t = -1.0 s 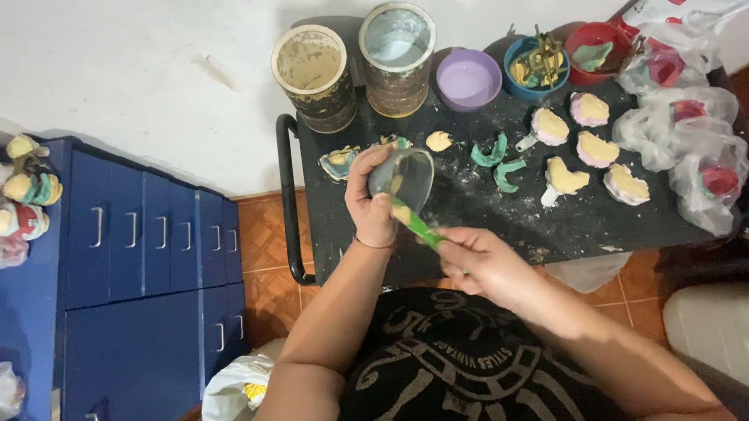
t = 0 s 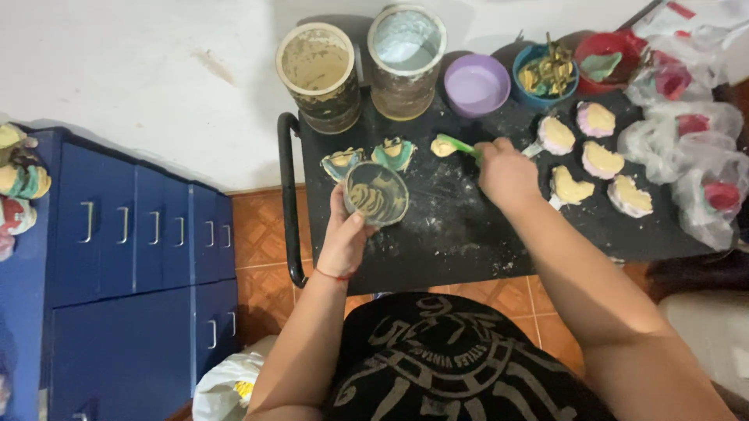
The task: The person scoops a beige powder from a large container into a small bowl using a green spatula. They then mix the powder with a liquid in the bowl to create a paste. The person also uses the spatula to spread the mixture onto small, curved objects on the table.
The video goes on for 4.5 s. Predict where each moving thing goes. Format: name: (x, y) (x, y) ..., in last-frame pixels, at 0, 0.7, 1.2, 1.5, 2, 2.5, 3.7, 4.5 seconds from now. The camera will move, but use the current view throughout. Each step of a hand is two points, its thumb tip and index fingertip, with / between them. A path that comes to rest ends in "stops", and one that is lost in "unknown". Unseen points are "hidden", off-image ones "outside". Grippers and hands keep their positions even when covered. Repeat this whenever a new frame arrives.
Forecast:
small translucent mixing bowl: (376, 194) (426, 206) (454, 193) (459, 191) (465, 186) (473, 181) (472, 190) (447, 188)
green spatula: (465, 149) (450, 176) (446, 220) (448, 221) (456, 213) (477, 193) (480, 203) (485, 201)
left hand: (359, 213)/(347, 183) (421, 184)/(425, 166) (436, 176)/(454, 149) (438, 165)/(459, 149) (449, 175)/(467, 146) (460, 168)/(467, 140) (461, 185)/(469, 148) (418, 148)/(437, 151)
right hand: (486, 163)/(481, 153) (479, 177)/(477, 171) (483, 255)/(469, 233) (482, 257)/(473, 229) (487, 250)/(482, 241) (508, 227)/(497, 212) (481, 236)/(485, 212) (521, 217)/(500, 201)

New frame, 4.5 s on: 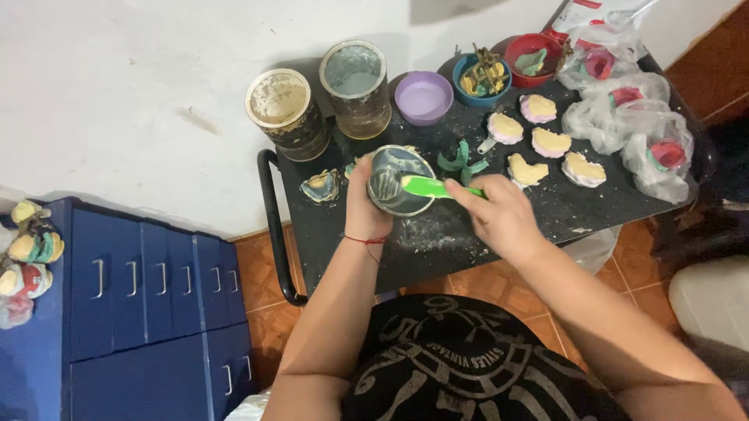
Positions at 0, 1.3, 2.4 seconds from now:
small translucent mixing bowl: (400, 181) (348, 230) (349, 231)
green spatula: (439, 189) (419, 157) (420, 151)
left hand: (367, 150)/(386, 152) (313, 223)/(327, 211) (310, 231)/(330, 216)
right hand: (474, 198)/(450, 186) (437, 176)/(435, 162) (445, 173)/(429, 144)

